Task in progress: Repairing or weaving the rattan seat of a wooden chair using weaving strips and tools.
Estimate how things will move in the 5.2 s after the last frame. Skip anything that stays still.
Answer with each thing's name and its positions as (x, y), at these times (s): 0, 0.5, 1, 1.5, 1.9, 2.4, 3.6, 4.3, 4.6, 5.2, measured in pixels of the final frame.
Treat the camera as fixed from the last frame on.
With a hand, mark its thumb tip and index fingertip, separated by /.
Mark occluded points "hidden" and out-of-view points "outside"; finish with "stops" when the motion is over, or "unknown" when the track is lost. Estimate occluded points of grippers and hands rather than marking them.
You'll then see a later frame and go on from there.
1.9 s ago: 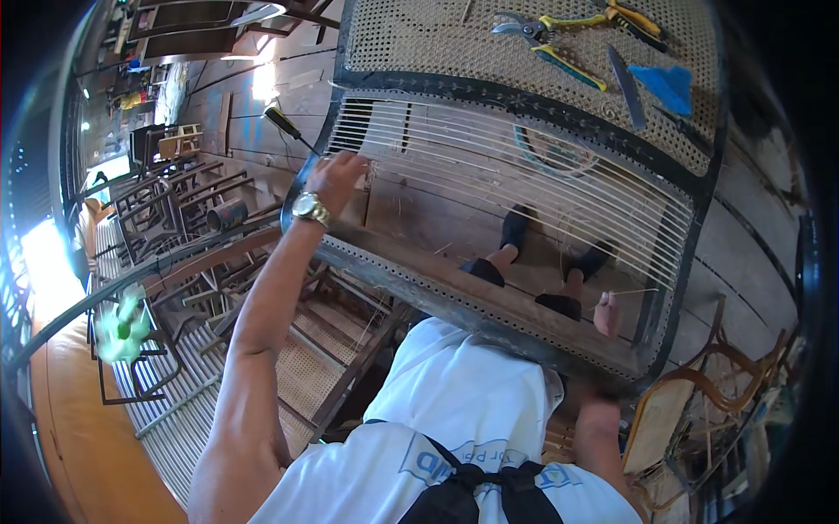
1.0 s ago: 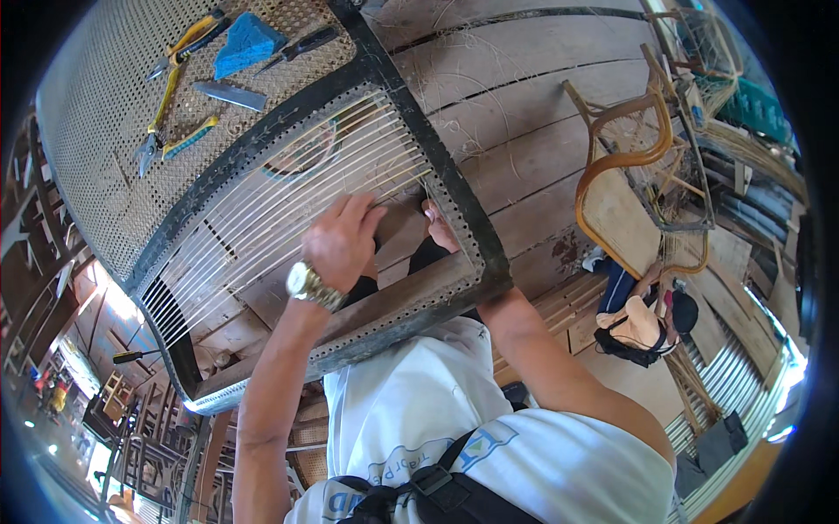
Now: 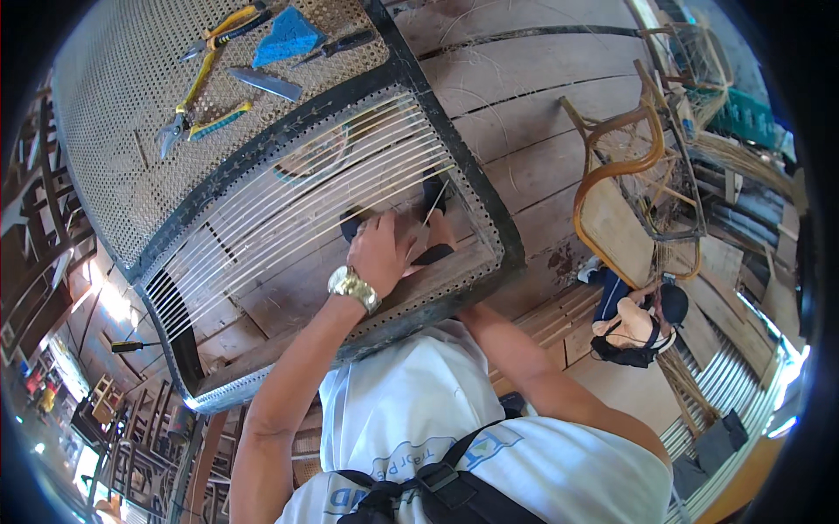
black and yellow screwdriver: (130, 346) (130, 346) (130, 346) (130, 346) (128, 345) hidden (458, 103) (463, 125) stops
long thin rattan strip: (426, 220) (427, 212) (346, 268) (328, 296) (327, 297) (325, 298) (352, 251) (348, 260) (346, 257) (315, 281)
left hand: (412, 234)/(405, 214) (407, 237)/(403, 244) (310, 316)/(306, 335) (319, 316)/(316, 325) (334, 319)/(327, 307) (327, 330)/(322, 337) (293, 310)/(291, 335) (291, 310)/(288, 333) stops
right hand: (409, 261)/(409, 246) (422, 311)/(421, 288) (324, 159)/(327, 142) (147, 230)/(152, 218) (142, 353)/(137, 326) unknown

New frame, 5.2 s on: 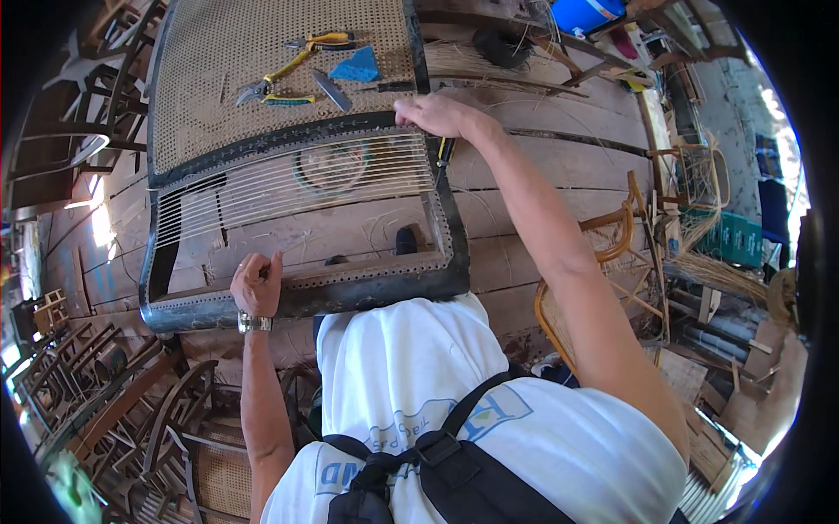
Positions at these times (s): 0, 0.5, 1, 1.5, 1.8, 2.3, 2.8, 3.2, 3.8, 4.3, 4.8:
long thin rattan strip: (302, 241) (228, 284) (218, 270) (174, 323) (246, 311) (262, 308) (265, 299) (261, 299) (319, 246) (421, 224) (397, 298)
left hand: (277, 254)/(265, 269) (207, 289)/(210, 288) (181, 290)/(184, 292) (153, 340)/(156, 341) (223, 326)/(224, 322) (248, 321)/(250, 318) (242, 312)/(244, 311) (234, 313)/(236, 309) (293, 257)/(298, 250) (196, 252)/(199, 244) (381, 299)/(385, 296)
right hand: (395, 106)/(409, 126) (252, 269)/(257, 263) (265, 249)/(267, 232) (345, 236)/(346, 223) (268, 299)/(259, 290) (272, 304)/(262, 288) (290, 284)/(284, 271) (291, 292)/(290, 283) (315, 265)/(310, 257) (452, 239)/(442, 242) (401, 297)/(406, 306)

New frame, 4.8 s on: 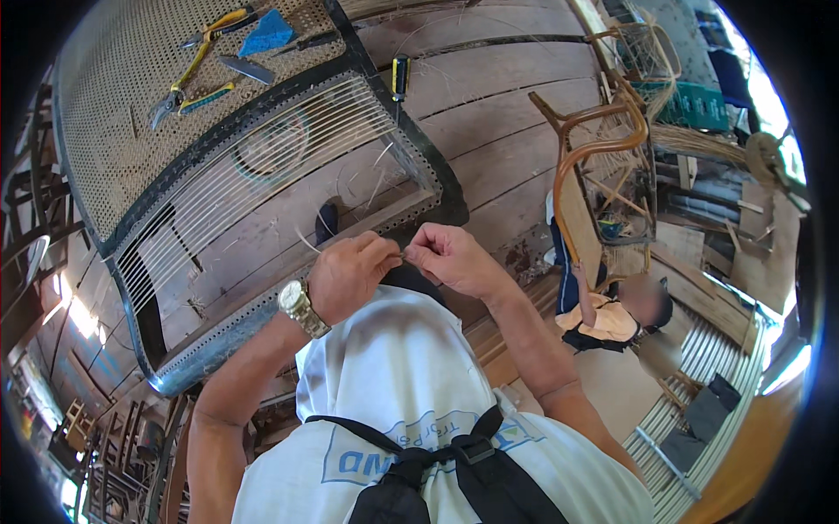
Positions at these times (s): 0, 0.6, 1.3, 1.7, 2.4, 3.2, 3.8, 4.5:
long thin rattan strip: (401, 254) (379, 176) (393, 158) stops
left hand: (385, 262)/(388, 257) (371, 187)/(372, 187) (389, 167)/(390, 169) (395, 165)/(396, 168) (399, 163)/(397, 166) (396, 164)/(396, 167) (402, 160)/(400, 160) (398, 161)/(400, 160)
right hand: (405, 251)/(413, 258) (444, 149)/(458, 147) (452, 151)/(460, 156) (453, 151)/(457, 158) stops

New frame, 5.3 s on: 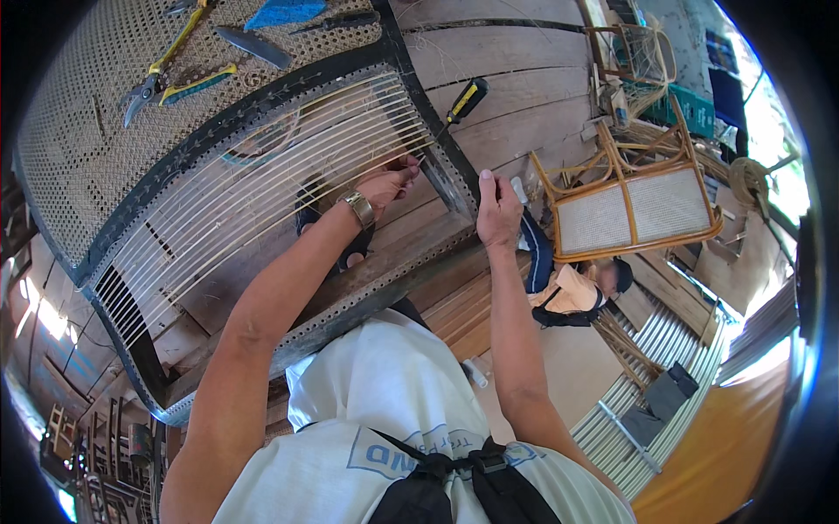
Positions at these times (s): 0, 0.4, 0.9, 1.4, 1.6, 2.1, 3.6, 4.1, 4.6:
long thin rattan strip: (419, 161) (419, 157) (420, 160) (419, 161) (421, 162) (421, 162) (418, 163) (361, 224) (243, 269)
left hand: (419, 169)/(417, 165) (417, 164)/(417, 161) (421, 166)/(419, 164) (420, 168)/(417, 166) (421, 170)/(418, 169) (417, 168)/(420, 163) (415, 166)/(413, 162) (364, 244)/(366, 238) (250, 288)/(254, 286)

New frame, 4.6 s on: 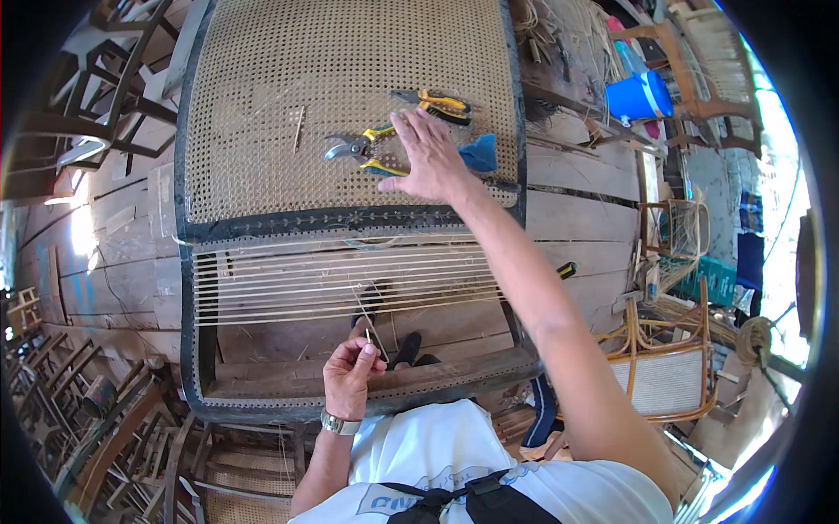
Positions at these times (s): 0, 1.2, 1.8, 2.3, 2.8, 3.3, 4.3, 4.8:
yellow and green handled pruning shears: (363, 148) (431, 362) (427, 348) (372, 217) (341, 140) stops
long thin rattan strip: (371, 327) (391, 336) (387, 321) (382, 310) (444, 327) (512, 346) (494, 323) (496, 304)
left hand: (371, 344)/(373, 344) (398, 340)/(399, 339) (394, 326)/(396, 326) (385, 318)/(386, 320) (436, 331)/(437, 331) (504, 351)/(504, 351) (498, 325)/(496, 328) (493, 310)/(491, 310)
right hand: (388, 181)/(402, 117) (445, 393)/(419, 352) (444, 381)/(419, 346) (375, 260)/(382, 217) (386, 185)/(393, 146) (537, 356)/(540, 351) (542, 322)/(549, 310) (541, 319)/(547, 310)

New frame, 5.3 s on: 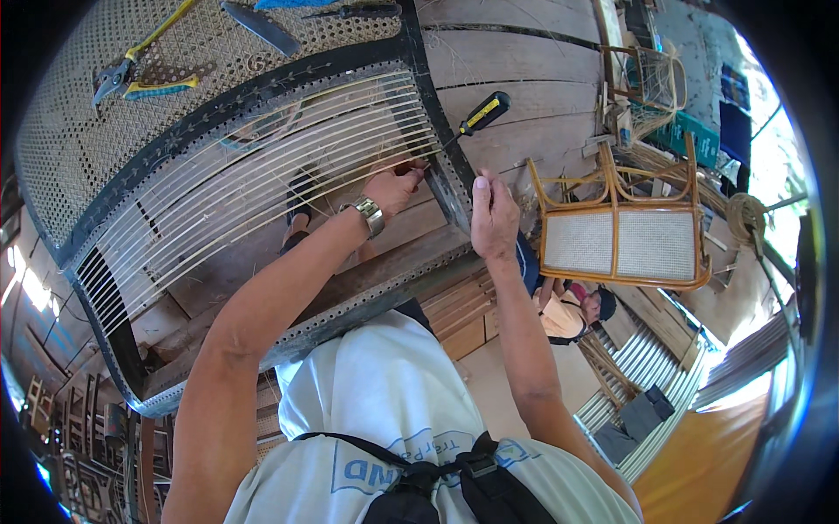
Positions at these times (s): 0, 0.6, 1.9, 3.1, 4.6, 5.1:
long thin rattan strip: (425, 165) (423, 161) (419, 169) (424, 169) (431, 212) (414, 181)
left hand: (424, 169)/(427, 168) (420, 163)/(418, 155) (415, 168)/(416, 162) (426, 170)/(426, 167) (431, 219)/(431, 220) (412, 187)/(411, 187)
right hand: (481, 180)/(484, 173) (484, 180)/(480, 179) (486, 180)/(481, 188) (486, 178)/(482, 190) (443, 219)/(438, 209) (477, 182)/(492, 159)

